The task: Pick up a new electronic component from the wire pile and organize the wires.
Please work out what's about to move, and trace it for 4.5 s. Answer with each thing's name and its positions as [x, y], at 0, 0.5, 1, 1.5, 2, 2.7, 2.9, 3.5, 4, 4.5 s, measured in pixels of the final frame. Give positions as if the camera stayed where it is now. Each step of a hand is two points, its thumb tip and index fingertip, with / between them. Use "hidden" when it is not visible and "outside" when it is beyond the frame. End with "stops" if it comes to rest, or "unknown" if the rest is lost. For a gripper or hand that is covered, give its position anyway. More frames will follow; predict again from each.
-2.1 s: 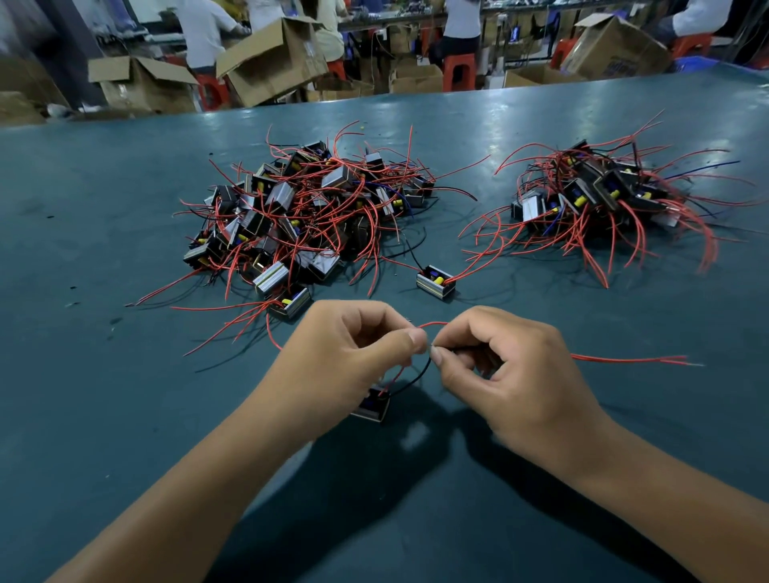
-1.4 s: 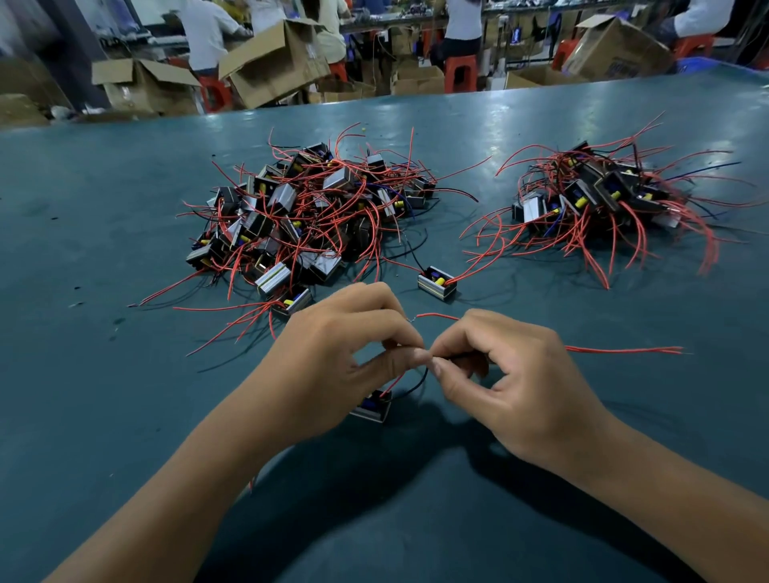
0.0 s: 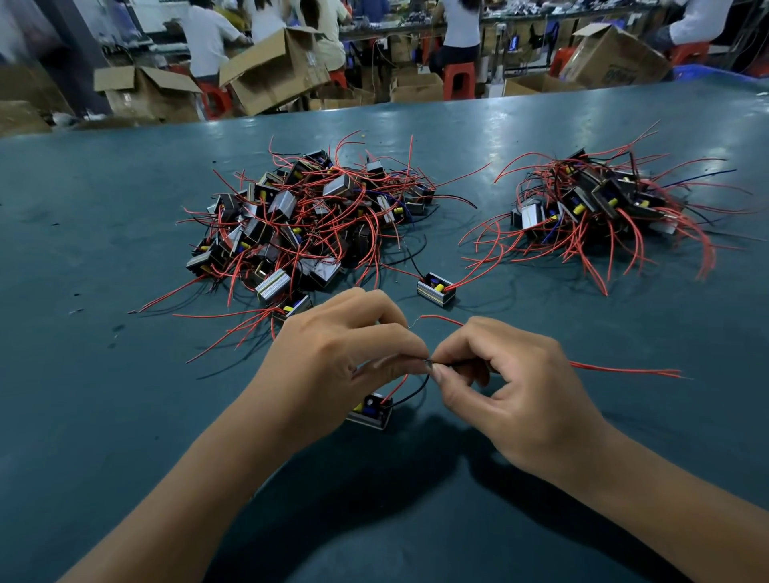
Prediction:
small metal-cased module with red and black wires: [370, 411] [380, 417] [383, 419] [354, 412] [359, 414] [385, 420] [388, 424] [391, 421] [391, 415] [381, 415]
small metal-cased module with red and black wires: hidden hidden hidden [500, 382] [499, 404] [486, 397] [486, 396] [484, 394] hidden hidden
left hand: [428, 352]/[422, 351] [431, 350]/[420, 366] [435, 378]/[433, 373] [394, 349]/[389, 358] [400, 343]/[372, 365] [425, 351]/[423, 349] [433, 357]/[431, 354] [434, 355]/[432, 361] [431, 344]/[426, 348] [433, 333]/[425, 359]
right hand: [434, 366]/[437, 372] [433, 366]/[436, 371] [441, 357]/[444, 365] [441, 366]/[449, 376] [429, 361]/[429, 351] [458, 328]/[452, 332] [457, 329]/[452, 333] [440, 339]/[442, 344] [439, 340]/[443, 351] [431, 349]/[437, 358]

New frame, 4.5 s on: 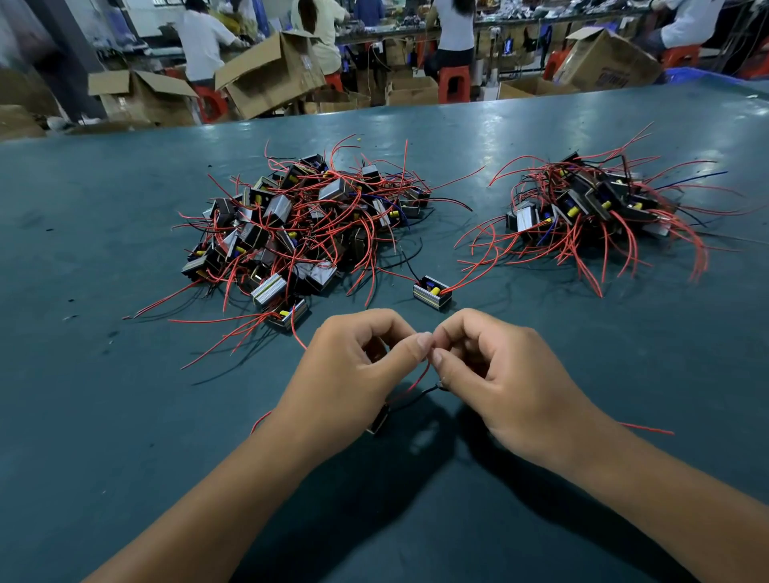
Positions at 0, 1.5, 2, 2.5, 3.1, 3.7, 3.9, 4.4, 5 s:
small metal-cased module with red and black wires: [377, 418] [372, 416] [377, 417] [371, 418] [377, 417] [381, 403] [381, 404] [367, 388] [390, 349]
small metal-cased module with red and black wires: hidden hidden [481, 379] [480, 380] [479, 381] [485, 371] [481, 365] [473, 352] [465, 339]
left hand: [429, 336]/[421, 361] [411, 354]/[415, 336] [432, 347]/[419, 372] [421, 363]/[418, 350] [426, 352]/[412, 367] [425, 352]/[420, 363] [429, 362]/[423, 357] [412, 350]/[412, 355] [393, 362]/[392, 346]
right hand: [427, 352]/[433, 361] [430, 361]/[436, 366] [431, 368]/[434, 370] [429, 365]/[432, 370] [428, 370]/[428, 370] [438, 359]/[441, 361] [440, 352]/[443, 358] [439, 342]/[442, 344] [463, 346]/[473, 337]

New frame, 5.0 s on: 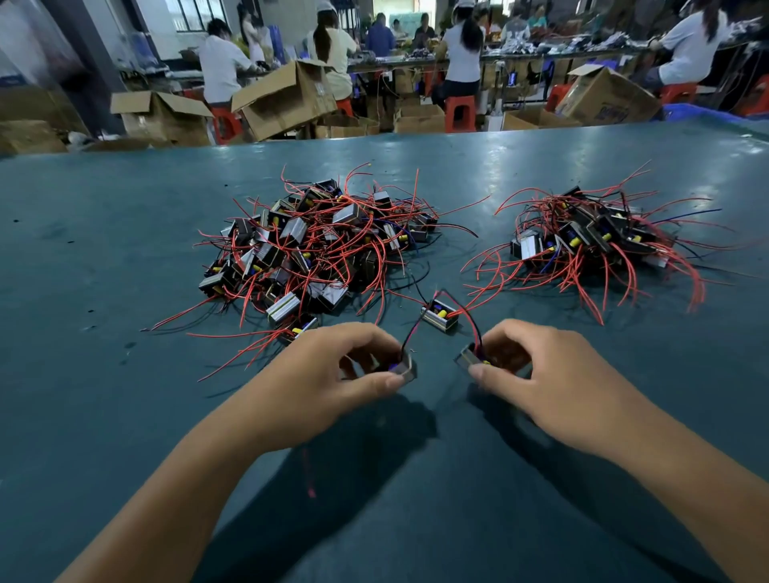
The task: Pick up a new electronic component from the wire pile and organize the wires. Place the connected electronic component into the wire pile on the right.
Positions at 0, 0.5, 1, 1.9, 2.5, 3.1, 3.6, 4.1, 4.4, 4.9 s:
small metal-cased module with red and black wires: [402, 367] [419, 366] [435, 365] [600, 189] [612, 193] stops
small metal-cased module with red and black wires: [472, 359] [447, 363] [453, 362] [602, 199] [620, 205] stops
ribbed silver module with red and black wires: [282, 308] [282, 308] [282, 308] [282, 308] [283, 303] [297, 266] [405, 358] [422, 369] [420, 368] [419, 361]
dark metal-cased module with red wires: hidden hidden hidden hidden hidden hidden [337, 316] [335, 336] [324, 336] [279, 303]
left hand: [404, 380]/[402, 365] [435, 362]/[421, 348] [442, 382]/[409, 362] [391, 340]/[395, 353] [302, 303]/[288, 297] [290, 277]/[278, 268] [419, 379]/[413, 345] [356, 341]/[343, 307] [348, 335]/[337, 300] [292, 304]/[291, 313]
right hand: [470, 367]/[479, 358] [443, 367]/[446, 357] [435, 399]/[428, 364] [591, 190]/[607, 183] [344, 285]/[349, 292] [428, 354]/[421, 353] [417, 347]/[413, 357] [432, 364]/[416, 351] [423, 366]/[421, 358] [430, 360]/[421, 349]

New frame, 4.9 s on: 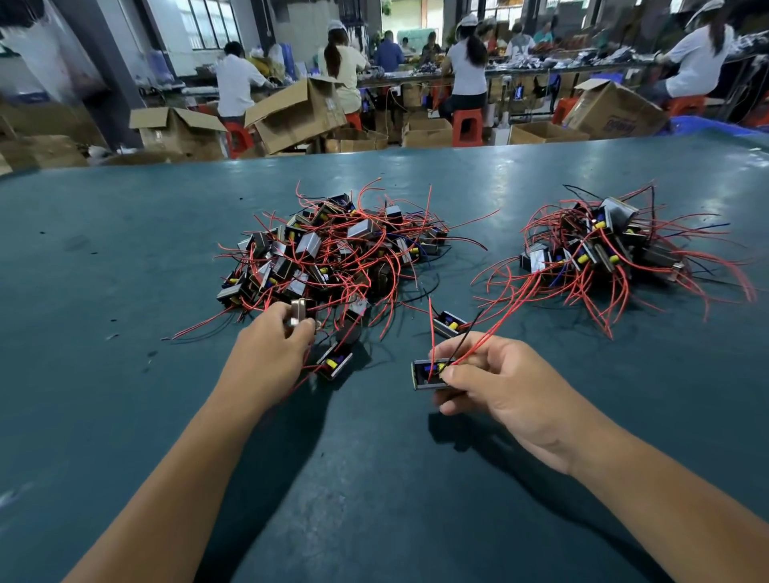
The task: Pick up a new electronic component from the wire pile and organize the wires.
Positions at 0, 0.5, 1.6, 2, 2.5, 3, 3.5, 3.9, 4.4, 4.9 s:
ribbed silver module with red and black wires: [431, 374] [430, 373] [432, 374] [435, 377] [441, 362] [446, 353] [444, 364] stops
dark metal-cased module with red wires: [297, 316] [309, 338] stops
left hand: [308, 317]/[307, 325] [401, 343]/[404, 337] [422, 381]/[424, 370] [432, 379]/[436, 365] [450, 383]/[435, 345] [437, 373]/[438, 333] [419, 379]/[431, 343] [418, 382]/[433, 344] [420, 377]/[431, 343] [416, 383]/[429, 347]
right hand: [442, 373]/[434, 362] [442, 366]/[433, 357] [438, 371]/[434, 361] [435, 376]/[435, 372] [438, 363]/[438, 356] [441, 358]/[441, 345] [433, 363]/[435, 354] [432, 367]/[434, 358] stops

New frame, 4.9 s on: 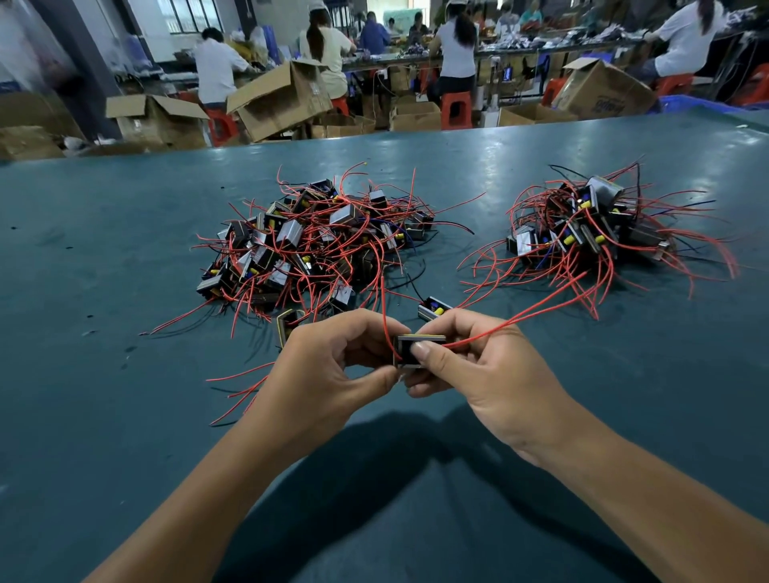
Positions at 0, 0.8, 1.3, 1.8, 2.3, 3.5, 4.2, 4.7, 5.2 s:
ribbed silver module with red and black wires: [421, 351] [424, 346] [420, 363] [425, 381] [428, 388] [443, 389] [455, 379] stops
left hand: [398, 369]/[409, 332] [397, 338]/[385, 340] [399, 332]/[373, 372] [396, 348]/[375, 389] [406, 358]/[389, 391] [372, 338]/[373, 348] [397, 341]/[393, 344] [404, 350]/[399, 352] [396, 348]/[392, 352]
right hand: [416, 347]/[416, 346] [421, 341]/[426, 347] [418, 356]/[426, 362] [415, 373]/[436, 386] [443, 370]/[478, 397] [420, 374]/[417, 321] [409, 365]/[416, 373] [403, 361]/[408, 365] [404, 366]/[411, 372]

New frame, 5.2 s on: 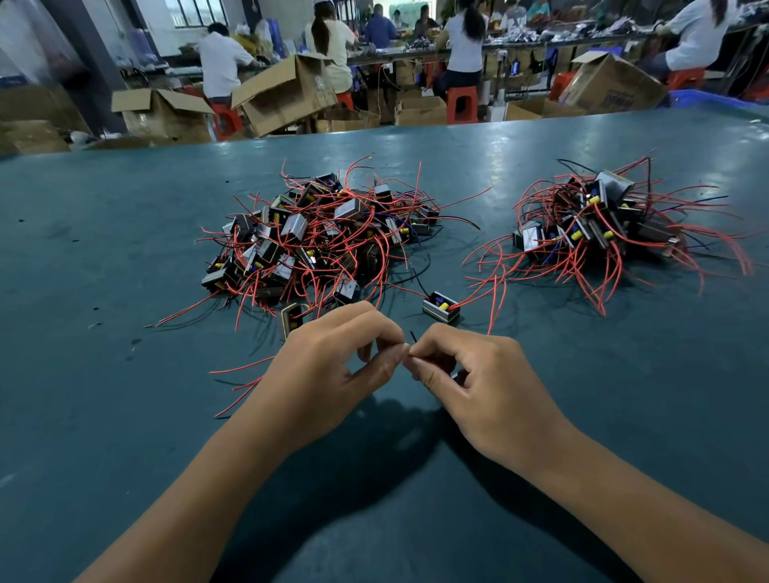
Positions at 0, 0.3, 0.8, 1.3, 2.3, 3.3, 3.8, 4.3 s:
ribbed silver module with red and black wires: [461, 377] [461, 378] [464, 378] [460, 395] [459, 398] [470, 382] [467, 393] [463, 396]
open metal module with yellow part and wires: [304, 344] [304, 344] [304, 344] [304, 344] [321, 349] [362, 354] [376, 392] [376, 396]
left hand: [400, 343]/[395, 347] [398, 339]/[387, 350] [368, 310]/[374, 321] [405, 344]/[413, 325] [332, 295]/[334, 305] [373, 365]/[358, 348] [389, 412]/[375, 374] [399, 366]/[396, 370]
right hand: [408, 361]/[415, 368] [408, 359]/[420, 368] [413, 361]/[425, 368] [426, 347]/[433, 346] [427, 349]/[437, 365] [451, 330]/[457, 346] [452, 330]/[436, 328] [449, 357]/[415, 361]

